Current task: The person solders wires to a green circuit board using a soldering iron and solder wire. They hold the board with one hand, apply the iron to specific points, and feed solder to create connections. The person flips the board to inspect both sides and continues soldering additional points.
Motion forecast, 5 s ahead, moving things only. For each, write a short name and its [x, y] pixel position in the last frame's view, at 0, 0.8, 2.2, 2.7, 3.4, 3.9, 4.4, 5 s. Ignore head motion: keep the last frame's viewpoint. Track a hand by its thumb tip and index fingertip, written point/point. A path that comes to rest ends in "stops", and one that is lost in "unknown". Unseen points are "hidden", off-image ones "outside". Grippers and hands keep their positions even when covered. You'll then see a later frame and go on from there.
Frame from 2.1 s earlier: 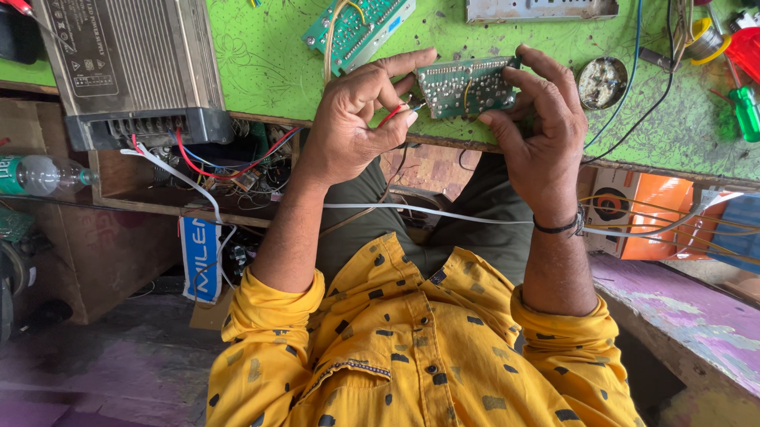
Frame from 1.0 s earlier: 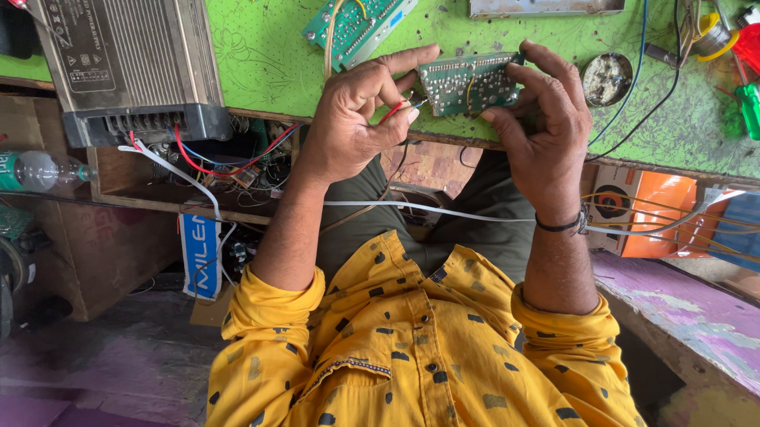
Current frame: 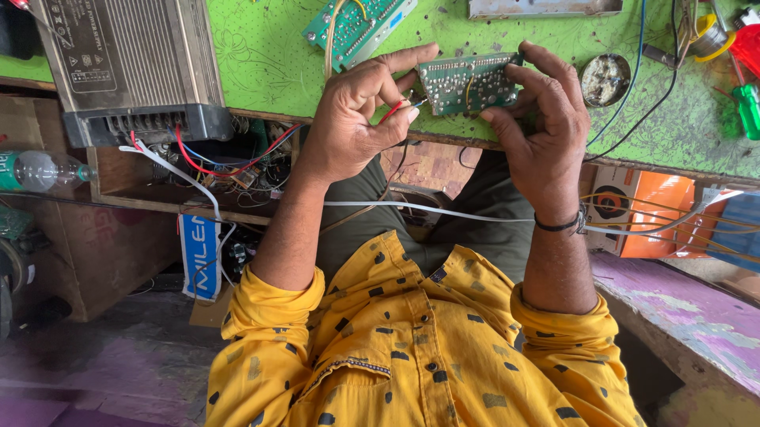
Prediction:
small dark green circuit board: [469, 84] [461, 76] [471, 66] stops
blue-handled soldering iron: hidden hidden hidden hidden [725, 187] [719, 191] [589, 208] [586, 193]
red and blue power wires: [272, 147] [275, 158] [292, 159] [308, 154] [303, 145] [298, 141] stops
left hand: [415, 111]/[395, 116] [418, 108]/[406, 107] [391, 167]/[380, 140] [450, 126]/[440, 127] [450, 130]/[441, 130] [452, 127]/[441, 126] stops
right hand: [485, 112]/[510, 77] [426, 134]/[500, 94] outside unknown

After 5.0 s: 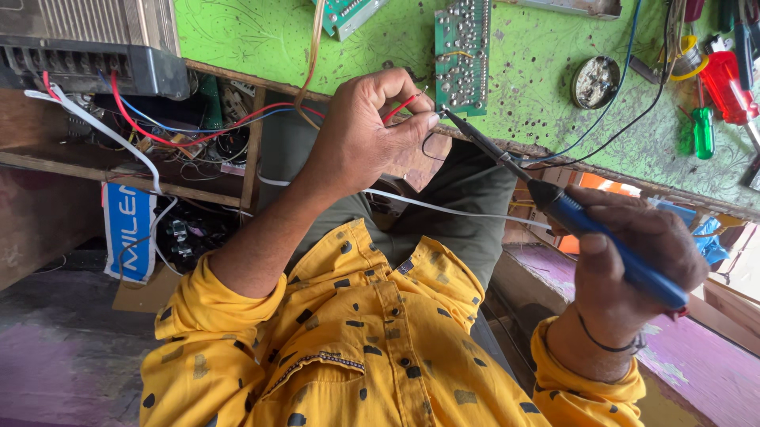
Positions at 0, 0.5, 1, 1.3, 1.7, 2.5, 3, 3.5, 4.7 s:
blue-handled soldering iron: [563, 209] [582, 188] [576, 196] [573, 194] [566, 200] [589, 217] [580, 208] [601, 207] [575, 187]
red and blue power wires: [252, 116] [251, 115] [250, 114] [249, 113] [250, 110] [250, 113] [249, 111] [256, 106] [265, 98]
left hand: [433, 120]/[419, 118] [432, 120]/[419, 118] [432, 119]/[418, 121] [431, 119]/[417, 118] [433, 117]/[415, 116] [431, 114]/[412, 112] [432, 113]/[413, 104] [434, 98]/[437, 72] [441, 96]/[430, 93]
right hand: [590, 230]/[601, 213] [600, 205]/[617, 200] [588, 216]/[608, 205] [589, 215]/[608, 203] [586, 229]/[602, 214] [618, 253]/[631, 231] [602, 241]/[620, 222] [623, 244]/[639, 227] [592, 209]/[603, 201]

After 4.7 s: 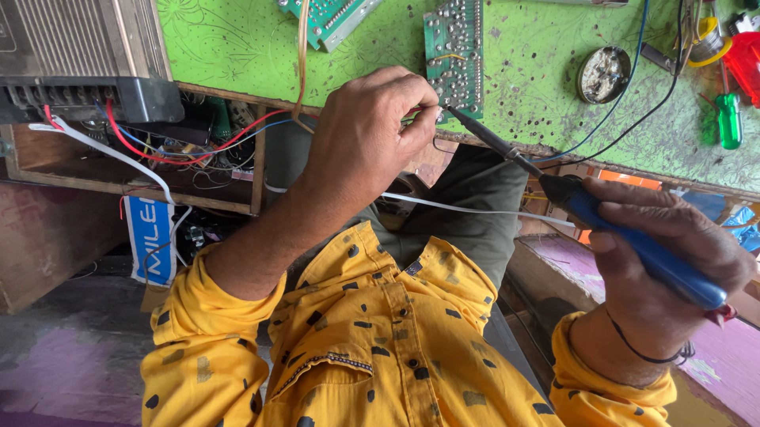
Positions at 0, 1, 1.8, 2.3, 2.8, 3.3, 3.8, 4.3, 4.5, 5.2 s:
blue-handled soldering iron: [579, 203] [616, 211] [685, 147] [598, 218] [586, 215] [630, 217] [621, 215] [724, 175] [652, 54] outside
red and blue power wires: [255, 126] [254, 126] [236, 136] [204, 140] [230, 140] [232, 140] [226, 142] [181, 162] [165, 171] [139, 196]
yellow-brown twin wire: [302, 81] [302, 81] [302, 81] [302, 81] [302, 81] [302, 81] [302, 81] [302, 81] [302, 81] outside
left hand: [435, 111]/[424, 108] [435, 110]/[422, 112] [438, 110]/[418, 114] [440, 113]/[428, 117] [442, 118]/[428, 122] [441, 119]/[428, 126] [441, 120]/[428, 124] [441, 119]/[425, 121] [439, 111]/[424, 115] outside
right hand: [598, 227]/[611, 217] [649, 238]/[659, 214] [705, 207]/[731, 165] [635, 257]/[663, 228] [613, 251]/[631, 224] [678, 258]/[721, 237] [666, 261]/[685, 238] outside [674, 96]/[721, 43] [545, 6]/outside

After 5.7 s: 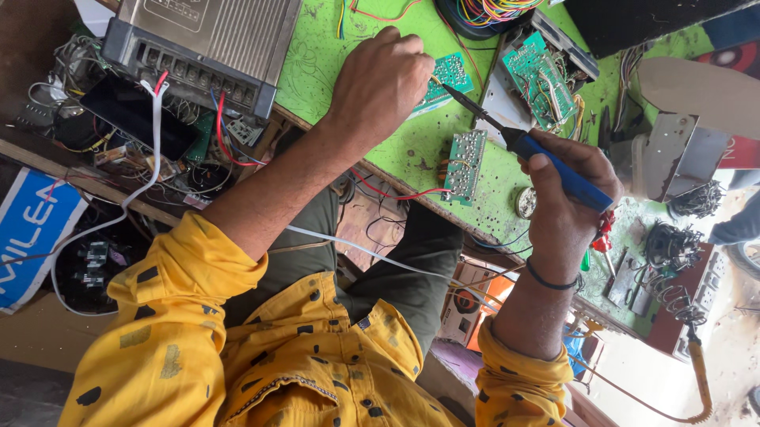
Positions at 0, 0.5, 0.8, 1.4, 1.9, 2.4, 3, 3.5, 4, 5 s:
blue-handled soldering iron: [526, 147] [538, 146] [526, 142] [523, 139] [584, 288] [542, 281] [528, 263] [524, 253] [523, 251] [537, 287]
yellow-brown twin wire: [432, 79] [296, 246] [295, 247] [293, 247] [477, 166] [436, 177] [429, 167] stops
left hand: [419, 76]/[413, 79] [420, 67]/[415, 65] [419, 68]/[415, 66] [420, 65]/[415, 62] [458, 165]/[469, 152] [445, 183]/[440, 174] [442, 166]/[439, 155] [447, 157]/[447, 145] [451, 160]/[449, 146] [451, 165]/[448, 154]
right hand: [536, 154]/[544, 142] [548, 154]/[556, 140] [540, 151]/[546, 139] [539, 146]/[545, 132] [603, 315]/[608, 306] [551, 300]/[560, 296] [548, 274]/[551, 274] [544, 265]/[549, 262] [542, 261]/[548, 259] [615, 353]/[606, 323]

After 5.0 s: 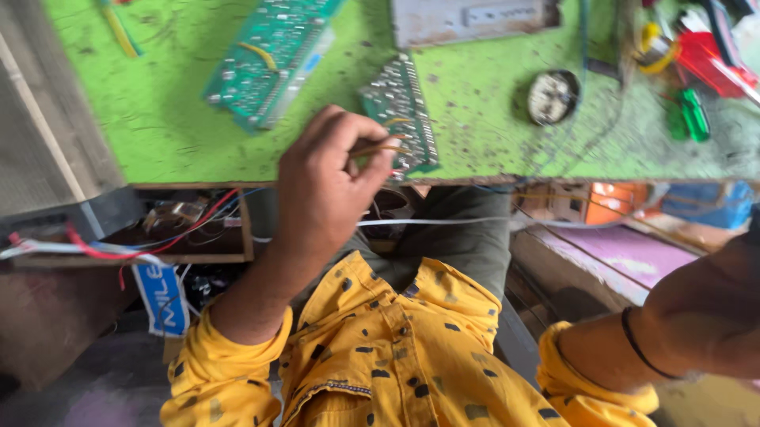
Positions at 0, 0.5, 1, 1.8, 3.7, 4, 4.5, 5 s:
blue-handled soldering iron: [582, 266] [598, 294] [571, 250] [546, 243] outside hidden hidden hidden
yellow-brown twin wire: [370, 148] [375, 158] [402, 137] [383, 142] [336, 160] [353, 166] [369, 169] [369, 169]
left hand: [389, 146]/[373, 136] [371, 172]/[385, 163] [405, 154]/[398, 135] [402, 147]/[385, 150] [380, 172]/[372, 166] [387, 190]/[381, 179] [364, 212]/[355, 197] [415, 241]/[396, 188]
right hand: outside/[747, 259] [637, 352]/[642, 315] [604, 273]/[613, 263] [566, 263]/[574, 247] outside outside [750, 247]/[743, 224] [690, 207]/[709, 188]

